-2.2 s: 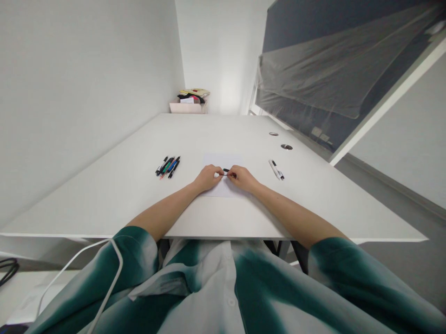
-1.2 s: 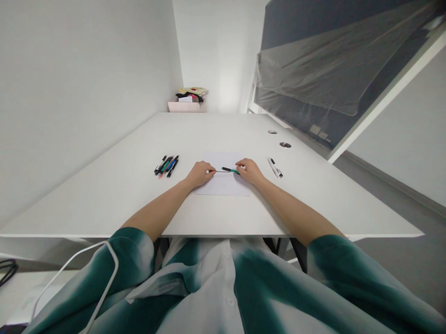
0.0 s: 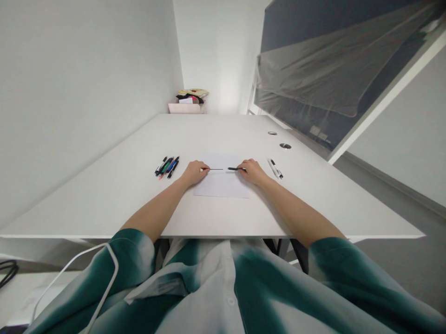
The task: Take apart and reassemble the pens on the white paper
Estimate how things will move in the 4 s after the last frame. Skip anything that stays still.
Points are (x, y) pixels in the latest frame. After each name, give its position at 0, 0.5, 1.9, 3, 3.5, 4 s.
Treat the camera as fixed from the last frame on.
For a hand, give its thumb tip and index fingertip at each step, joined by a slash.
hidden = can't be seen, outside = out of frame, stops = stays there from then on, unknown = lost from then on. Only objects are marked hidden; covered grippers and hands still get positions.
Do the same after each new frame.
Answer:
green and black pen: (238, 170) (236, 169) (228, 172) stops
left hand: (208, 171)/(210, 171) (210, 171)/(212, 172) (218, 174)/(218, 172) stops
right hand: (239, 171)/(235, 170) (237, 171)/(234, 170) (230, 174)/(226, 174) stops

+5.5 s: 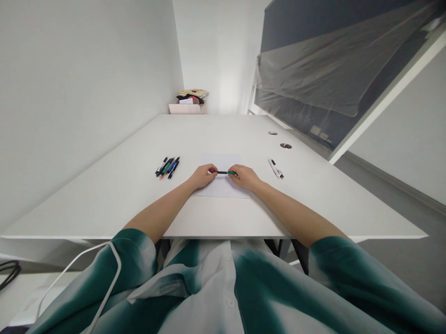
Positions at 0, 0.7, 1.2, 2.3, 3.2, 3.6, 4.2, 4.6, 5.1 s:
green and black pen: (229, 173) (228, 173) (229, 172) (232, 162) (239, 168) (239, 169) (244, 165) (239, 168) (231, 164)
right hand: (230, 175)/(228, 174) (231, 175)/(227, 174) (231, 174)/(229, 172) (247, 151)/(235, 158) (229, 171)/(230, 173) (228, 171)/(230, 174) (231, 166)/(234, 167) (227, 168)/(226, 169) (245, 156)/(235, 161)

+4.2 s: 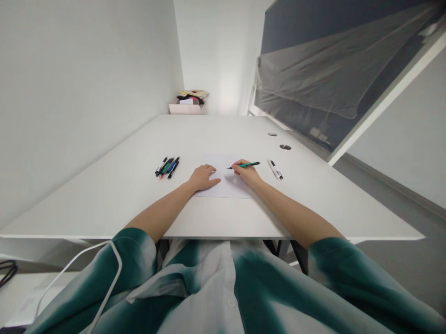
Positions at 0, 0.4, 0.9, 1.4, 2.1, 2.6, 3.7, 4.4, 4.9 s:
green and black pen: (244, 166) (239, 168) (231, 165) (229, 165) (223, 175) (262, 165) (272, 169) stops
left hand: (219, 180)/(216, 172) (223, 174)/(224, 173) (219, 172)/(219, 172) (215, 170)/(216, 171) (213, 164)/(215, 168) (210, 165)/(211, 167) (211, 168)/(212, 170) stops
right hand: (231, 166)/(234, 168) (227, 168)/(226, 170) (245, 157)/(235, 162) (242, 159)/(235, 162) (227, 181)/(230, 184) (263, 167)/(264, 171) (274, 171)/(276, 176) (275, 172)/(276, 176) (267, 169)/(275, 166)

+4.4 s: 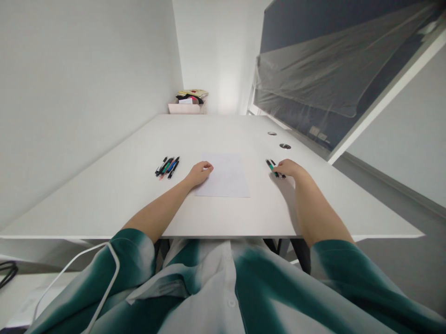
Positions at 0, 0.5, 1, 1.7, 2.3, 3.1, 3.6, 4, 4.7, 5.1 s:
right hand: (274, 171)/(276, 175) (267, 168)/(275, 165) (268, 171)/(272, 172) (268, 168)/(270, 169) (268, 167)/(273, 163) (270, 168)/(271, 165) (269, 167)/(271, 165) (260, 162)/(261, 158) (237, 174)/(238, 168) (237, 174)/(238, 168)

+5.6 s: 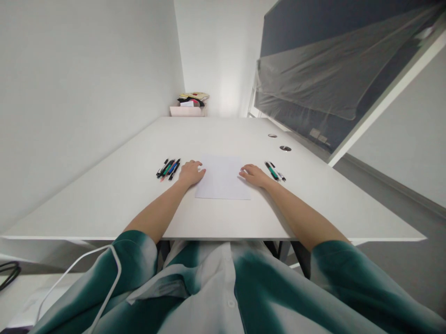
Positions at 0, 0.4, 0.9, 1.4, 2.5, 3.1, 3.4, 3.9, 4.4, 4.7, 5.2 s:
black pen with white label: (175, 170) (176, 167) (178, 170) (206, 173) (223, 169) stops
left hand: (203, 169)/(201, 166) (177, 166)/(176, 165) (179, 168)/(177, 166) (201, 168)/(203, 169) (210, 171)/(212, 169) (213, 173)/(215, 173) (213, 173)/(215, 172) (211, 170)/(212, 168) stops
right hand: (239, 174)/(239, 171) (239, 174)/(239, 171) (240, 174)/(239, 171) (240, 173)/(239, 170) (233, 172)/(233, 170) (242, 165)/(235, 164) (242, 164)/(236, 164) (234, 167)/(237, 168) stops

